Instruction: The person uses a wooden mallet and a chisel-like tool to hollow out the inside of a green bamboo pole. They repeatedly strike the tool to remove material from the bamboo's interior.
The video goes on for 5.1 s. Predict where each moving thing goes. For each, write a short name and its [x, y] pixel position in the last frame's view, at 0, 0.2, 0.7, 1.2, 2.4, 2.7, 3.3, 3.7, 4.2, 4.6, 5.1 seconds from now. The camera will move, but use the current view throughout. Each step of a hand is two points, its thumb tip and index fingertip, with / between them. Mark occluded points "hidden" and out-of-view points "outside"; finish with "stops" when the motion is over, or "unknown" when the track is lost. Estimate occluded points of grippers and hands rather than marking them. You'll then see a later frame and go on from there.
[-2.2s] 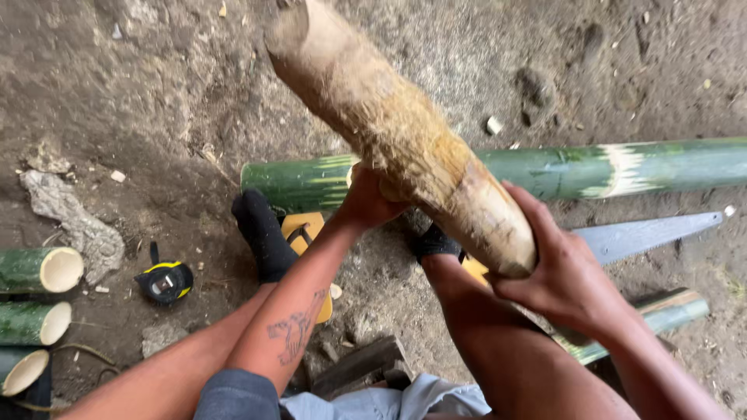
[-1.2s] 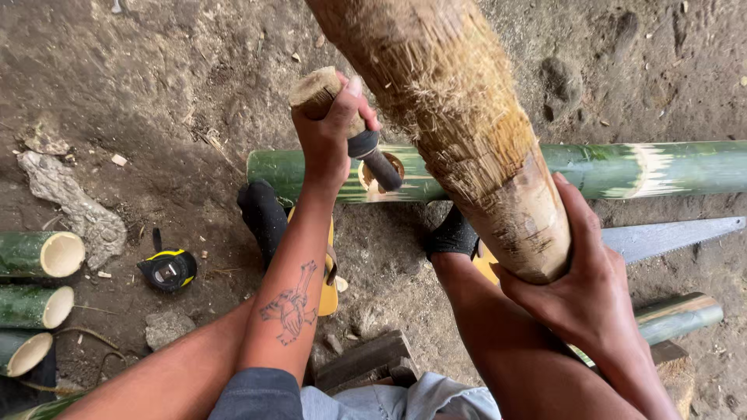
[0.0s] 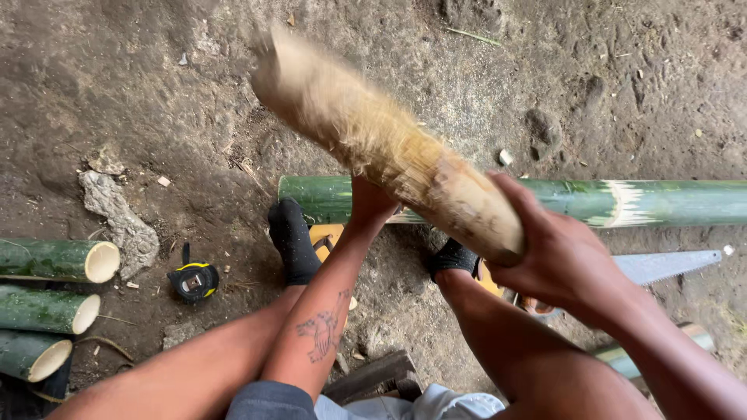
thick wooden log mallet: [391, 152] [403, 134] [401, 162] [462, 145] [451, 105] [390, 119] [446, 134] [555, 127] [393, 164] [477, 117] [414, 180]
wooden-handled chisel: [375, 174] [380, 176] [378, 168] [376, 159] [379, 185] [381, 184] [384, 182] [395, 190] [396, 197] [397, 203] hidden
left hand: [401, 170]/[402, 151] [410, 170]/[410, 140] [398, 162]/[396, 162] [406, 130]/[400, 138] [403, 195]/[401, 185] [401, 205]/[405, 174] [414, 148]/[414, 148] [420, 178]/[414, 174] [418, 190]/[411, 181] [419, 199]/[412, 188] [416, 151]/[410, 147]
right hand: [504, 274]/[506, 184] [504, 273]/[518, 164] [481, 270]/[500, 193] [482, 247]/[526, 181] [490, 250]/[534, 134] [492, 276]/[518, 168] [499, 277]/[544, 195] [536, 271]/[638, 180] [478, 264]/[500, 182] [498, 263]/[547, 170] [477, 296]/[510, 213]

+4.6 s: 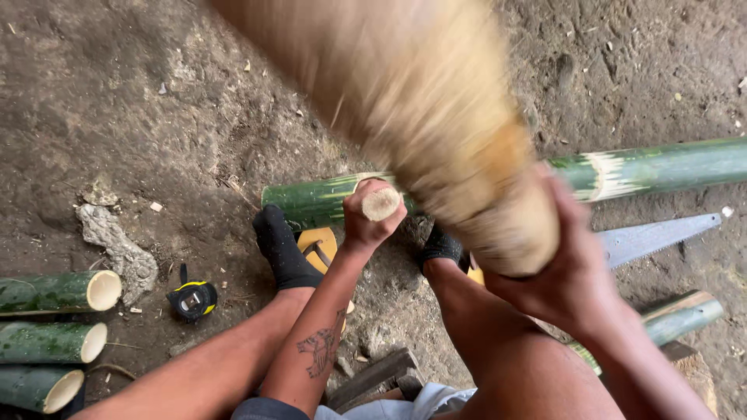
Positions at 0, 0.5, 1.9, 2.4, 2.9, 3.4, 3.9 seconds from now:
thick wooden log mallet: [432, 123] [387, 185] [384, 138] [365, 177] [424, 148] [440, 135] [446, 136]
wooden-handled chisel: [381, 205] hidden [360, 186] [357, 181] [353, 175] [364, 160] [354, 160]
left hand: [401, 200]/[394, 190] [396, 152]/[390, 148] [353, 117]/[360, 119] [410, 219]/[402, 197] [369, 158]/[362, 148] [387, 163]/[361, 141] [356, 148]/[349, 126]
right hand: [467, 262]/[502, 169] [458, 293]/[483, 209] [458, 267]/[488, 187] [446, 270]/[461, 185] [464, 269]/[507, 195] [468, 265]/[517, 193] [472, 266]/[523, 194]

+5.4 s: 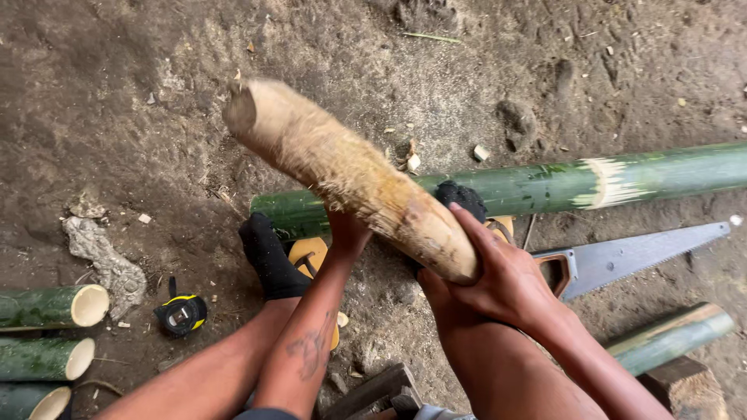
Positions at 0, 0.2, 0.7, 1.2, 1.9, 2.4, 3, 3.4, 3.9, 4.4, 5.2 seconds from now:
thick wooden log mallet: [360, 183] [386, 152] [358, 163] [406, 161] [454, 156] [465, 107] [390, 133] [500, 128] [380, 140] [472, 133] [382, 143]
wooden-handled chisel: hidden [360, 195] hidden hidden [362, 175] [360, 163] [361, 191] [355, 164] [400, 228] [356, 165] [361, 170]
left hand: [380, 197]/[359, 176] [329, 136]/[342, 132] [401, 209]/[391, 195] [351, 134]/[344, 123] [389, 171]/[366, 159] [381, 160]/[380, 155] [380, 185]/[368, 174] [376, 162]/[377, 159] [417, 223]/[403, 213] [377, 159]/[376, 162] [382, 169]/[384, 174]
right hand: [447, 283]/[462, 207] [460, 286]/[497, 199] [460, 274]/[476, 189] [459, 292]/[498, 215] [477, 293]/[534, 210] [446, 219]/[501, 101] [443, 259]/[472, 156] [466, 248]/[550, 116] [433, 250]/[449, 160] [464, 249]/[522, 113] [433, 243]/[446, 154]

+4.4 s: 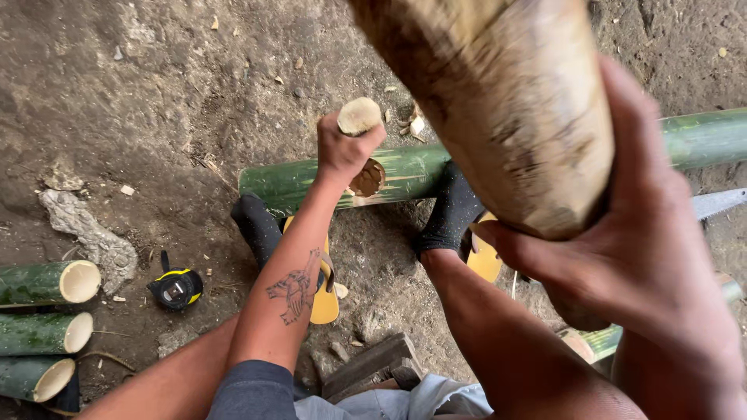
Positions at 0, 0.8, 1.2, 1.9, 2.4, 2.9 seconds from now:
thick wooden log mallet: [508, 82] [388, 101] [439, 111] [402, 95] [479, 107] [415, 101]
wooden-handled chisel: [358, 128] [364, 135] [355, 153] [401, 200] [365, 117] [401, 194]
left hand: [382, 122]/[381, 125] [387, 134]/[390, 139] [379, 143]/[377, 138] [418, 173]/[409, 169] [390, 120]/[386, 123] [428, 188]/[428, 180]
right hand: [488, 231]/[581, 51] [446, 218]/[463, 115] [470, 243]/[515, 122] [447, 224]/[477, 123] [480, 252]/[569, 104] [453, 228]/[486, 118]

